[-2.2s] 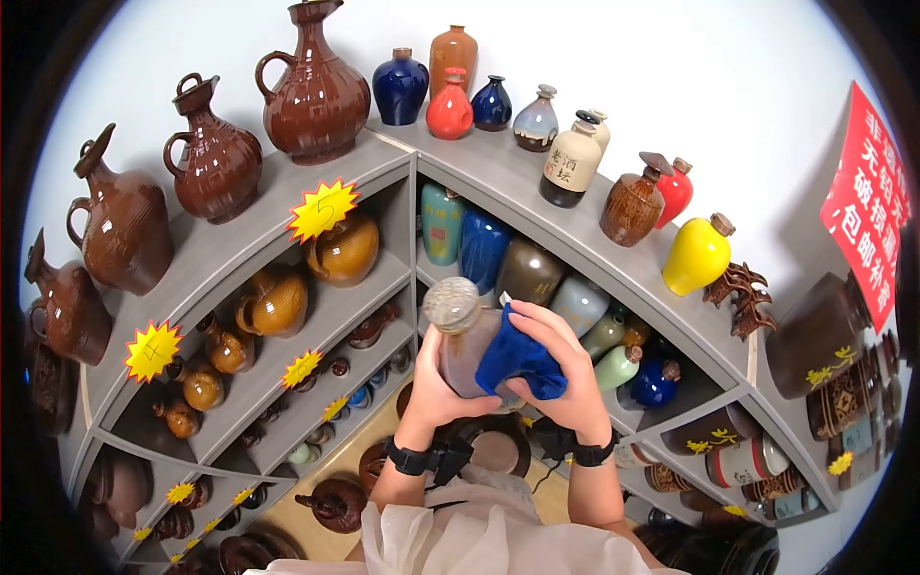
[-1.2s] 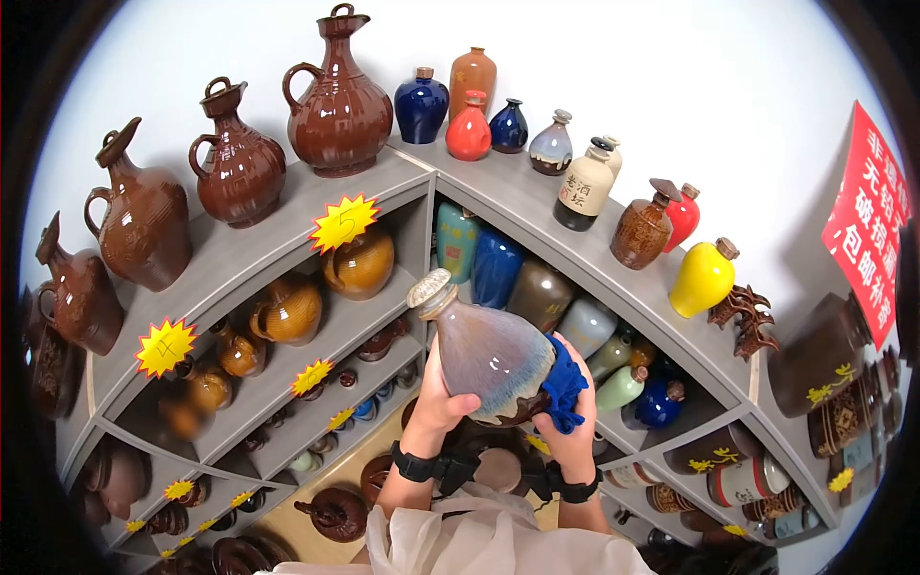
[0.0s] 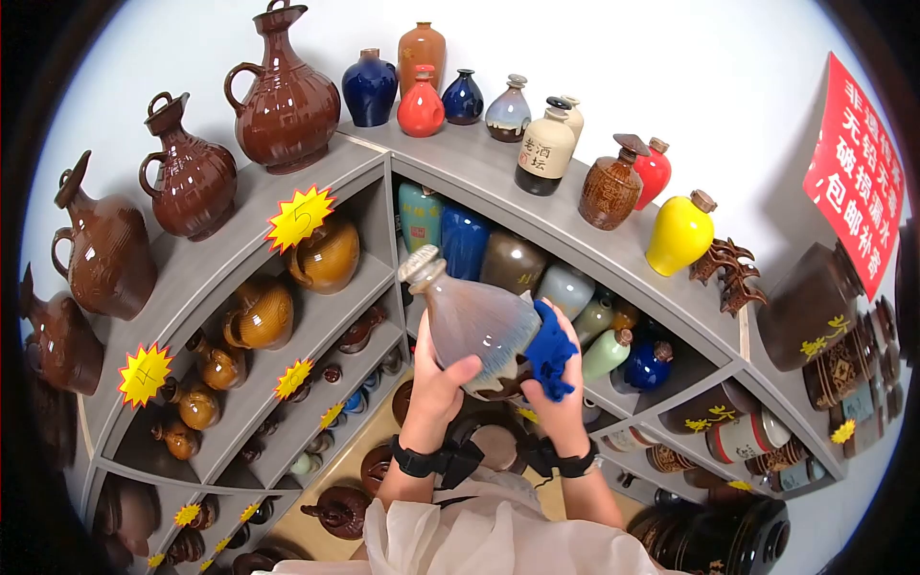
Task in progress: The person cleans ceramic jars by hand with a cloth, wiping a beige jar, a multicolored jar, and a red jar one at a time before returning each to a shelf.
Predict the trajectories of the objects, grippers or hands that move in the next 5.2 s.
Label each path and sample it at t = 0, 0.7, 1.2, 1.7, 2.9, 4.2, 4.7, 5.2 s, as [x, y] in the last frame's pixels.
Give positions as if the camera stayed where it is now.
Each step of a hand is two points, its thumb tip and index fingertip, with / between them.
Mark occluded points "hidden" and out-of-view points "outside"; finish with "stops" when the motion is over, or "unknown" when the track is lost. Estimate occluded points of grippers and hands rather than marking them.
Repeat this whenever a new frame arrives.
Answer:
lavender drip-glazed ceramic jar: [477, 325] [495, 345] [517, 321] [503, 331] [488, 326] [477, 312] [497, 344] [532, 324]
blue cloth: [551, 352] [567, 350] [584, 366] [529, 392] [528, 384] [500, 390] [579, 348] [599, 365]
left hand: [480, 360]/[457, 295] [476, 385]/[461, 300] [473, 352]/[479, 294] [506, 387]/[479, 297] [485, 384]/[466, 291] [446, 352]/[465, 316] [463, 391]/[470, 313] [501, 362]/[473, 291]
right hand: [510, 377]/[552, 309] [537, 407]/[548, 315] [512, 404]/[587, 323] [503, 414]/[540, 351] [515, 403]/[532, 352] [487, 403]/[475, 381] [540, 410]/[558, 311] [563, 402]/[587, 322]

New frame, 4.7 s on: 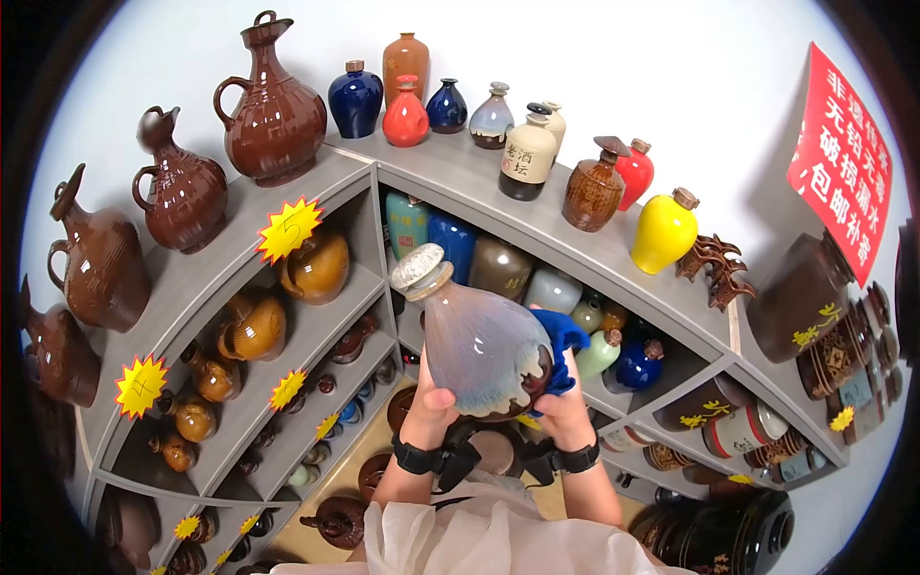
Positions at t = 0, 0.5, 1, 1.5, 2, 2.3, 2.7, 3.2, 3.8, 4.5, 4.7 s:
lavender drip-glazed ceramic jar: [482, 345] [515, 324] [488, 323] [505, 351] [483, 317] [470, 311] [490, 335] [496, 317] [498, 334] [480, 331] [484, 335]
blue cloth: [562, 346] [583, 362] [541, 377] [540, 364] [531, 373] [513, 383] [568, 353] [550, 367] [521, 353] [544, 371] [542, 380]
left hand: [449, 391]/[456, 317] [485, 362]/[457, 295] [489, 374]/[462, 305] [516, 401]/[491, 311] [494, 372]/[447, 298] [466, 363]/[446, 302] [478, 394]/[454, 299] [489, 368]/[469, 297] [515, 401]/[486, 307] [466, 385]/[460, 311] [454, 383]/[458, 313]
right hand: [526, 408]/[541, 311] [547, 399]/[570, 321] [507, 403]/[555, 331] [513, 383]/[565, 297] [504, 384]/[540, 323] [485, 386]/[535, 330] [517, 409]/[550, 307] [496, 392]/[563, 315] [503, 378]/[542, 293] [504, 395]/[541, 318] [491, 407]/[548, 324]

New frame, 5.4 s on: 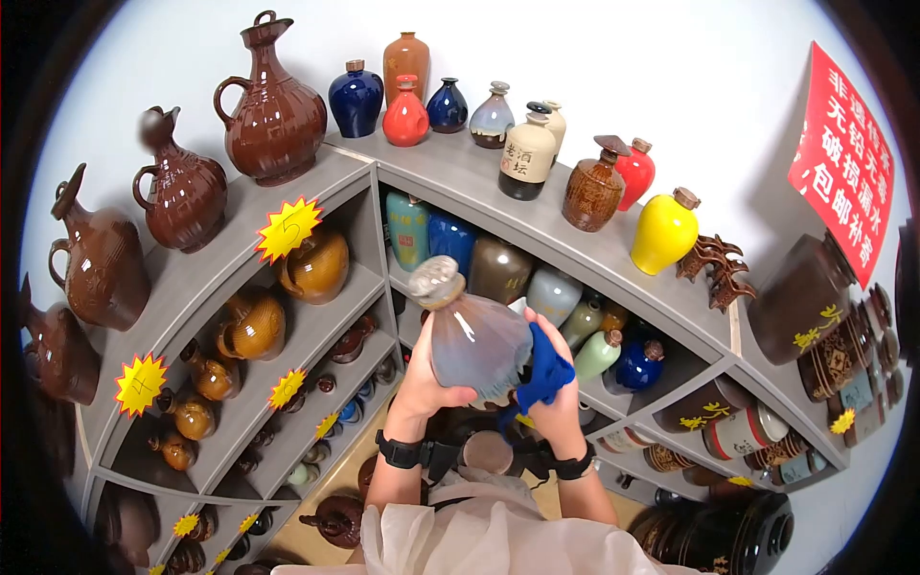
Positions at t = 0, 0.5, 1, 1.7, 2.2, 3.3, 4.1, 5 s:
lavender drip-glazed ceramic jar: [479, 341] [488, 355] [466, 299] [493, 293] [501, 293] [504, 323] [434, 147] [454, 137]
blue cloth: [543, 374] [539, 367] [566, 354] [565, 369] [582, 368] [577, 358] [616, 417] [596, 395]
left hand: [475, 394]/[461, 306] [507, 414]/[491, 314] [422, 309]/[453, 274] [487, 316]/[490, 270] [497, 314]/[502, 268] [544, 367]/[509, 296] [460, 151]/[423, 124] [461, 145]/[451, 114]
right hand: [506, 390]/[536, 318] [529, 382]/[533, 312] [566, 345]/[574, 315] [547, 374]/[570, 340] [572, 368]/[592, 334] [571, 372]/[579, 335] [630, 404]/[621, 396] [611, 384]/[604, 380]

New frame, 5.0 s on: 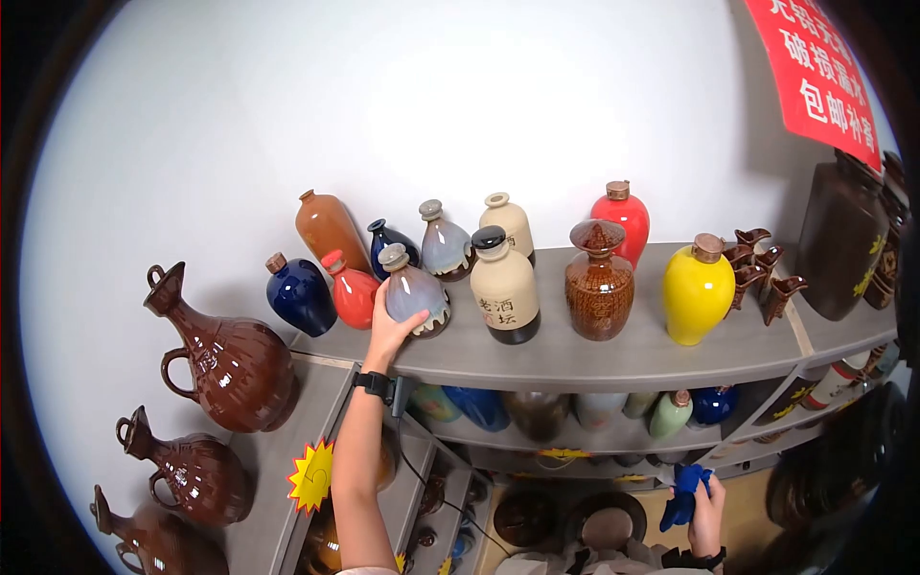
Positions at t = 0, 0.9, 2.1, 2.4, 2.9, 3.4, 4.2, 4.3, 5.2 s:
lavender drip-glazed ceramic jar: [446, 244] [446, 244] [446, 244] [448, 245] [449, 245] [443, 223] [408, 142] [412, 159] [696, 500]
blue cloth: [686, 494] [644, 420] [645, 415] [646, 414] [644, 415] [644, 416] [648, 427] [649, 431] [687, 527]
left hand: [426, 314]/[397, 278] [415, 309]/[381, 277] [441, 218]/[431, 187] [433, 228]/[431, 220] [438, 228]/[434, 217] [428, 206]/[421, 200] [362, 101]/[341, 79] [355, 107]/[332, 75] [719, 506]/[725, 476]
right hand: [697, 478]/[689, 473] [644, 427]/[641, 411] [640, 426]/[645, 413] [641, 425]/[646, 413] [638, 426]/[644, 414] [640, 425]/[648, 417] [647, 430]/[653, 422] [649, 432]/[651, 423] [710, 486]/[677, 491]

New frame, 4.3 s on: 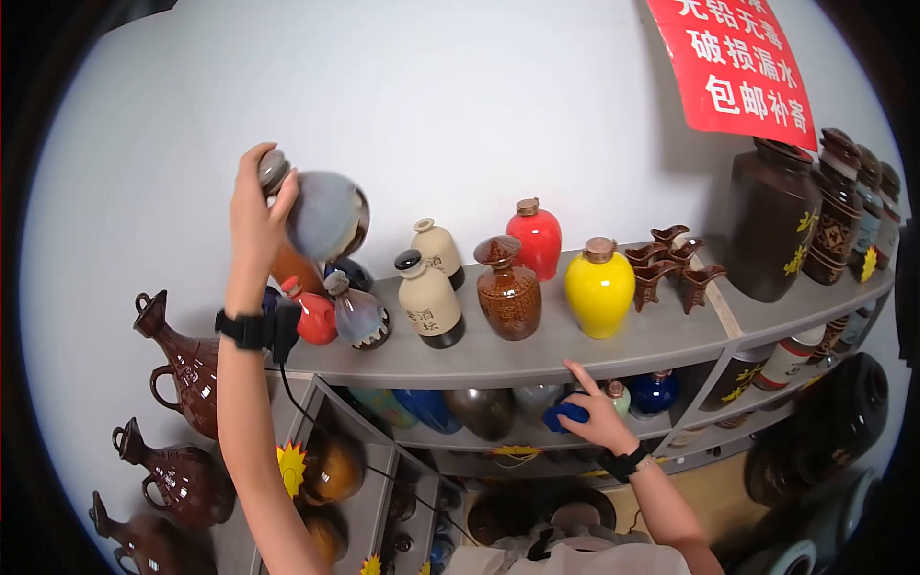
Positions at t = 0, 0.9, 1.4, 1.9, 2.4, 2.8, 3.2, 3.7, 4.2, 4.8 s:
lavender drip-glazed ceramic jar: [323, 213] [627, 480] [681, 472] [700, 469] [702, 466] [727, 480] [741, 508] [678, 540] [672, 569] [732, 539]
blue cloth: [565, 415] [632, 508] [683, 505] [767, 454] [743, 480] [767, 488] [777, 512] [703, 553] [708, 567] [754, 549]
left hand: [290, 173]/[273, 148] [644, 482]/[638, 452] [708, 464]/[702, 448] [717, 469]/[719, 456] [726, 495]/[733, 474] [747, 508]/[752, 481] [750, 505]/[748, 489] [694, 565]/[708, 518] outside/[699, 538] outside/[756, 497]
right hand: [564, 417]/[567, 409] [648, 468]/[616, 475] [702, 460]/[673, 463] [752, 461]/[761, 428] [738, 494]/[745, 467] [761, 500]/[769, 470] [780, 509]/[783, 488] [678, 571]/[704, 539] outside/[701, 552] [758, 552]/[746, 531]

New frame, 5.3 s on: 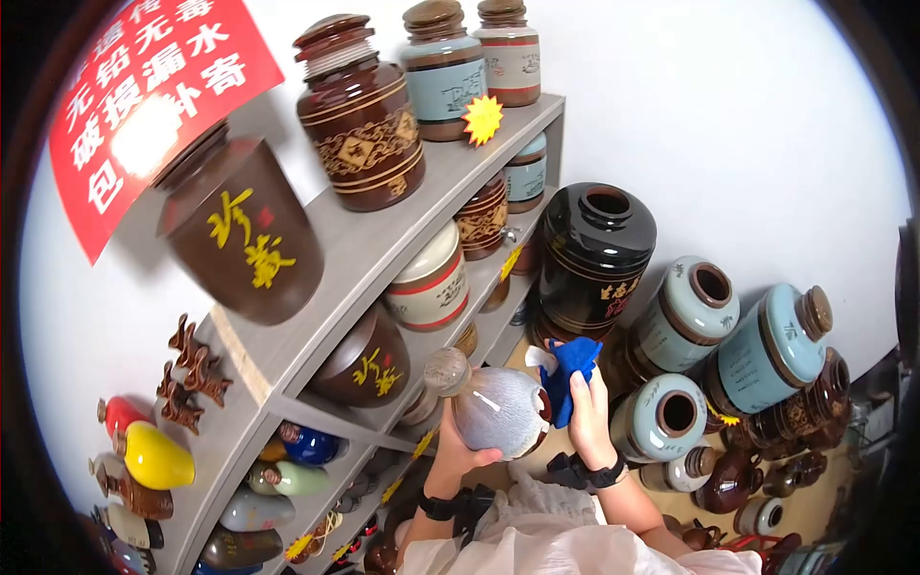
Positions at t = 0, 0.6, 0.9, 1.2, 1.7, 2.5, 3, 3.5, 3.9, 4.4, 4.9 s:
lavender drip-glazed ceramic jar: [496, 408] [523, 331] [539, 338] [520, 374] [487, 472] [534, 550] [516, 559] [498, 573] outside [488, 562] [483, 556]
blue cloth: [569, 374] [562, 330] [581, 356] [576, 396] [561, 510] outside outside outside outside outside [548, 573]
left hand: [502, 455]/[470, 373] [556, 378]/[521, 327] [558, 368]/[539, 326] [516, 405]/[520, 361] [451, 506]/[491, 455] outside/[524, 513] outside/[513, 526] outside/[496, 533] outside/[511, 538] outside/[476, 522] outside/[463, 519]
right hand: [569, 373]/[556, 348] [554, 358]/[557, 303] [571, 385]/[572, 334] [559, 421]/[566, 376] [548, 521]/[555, 481] outside/[603, 551] outside/[578, 571] outside/[546, 572] outside/[553, 565] outside/[528, 555] outside/[547, 522]

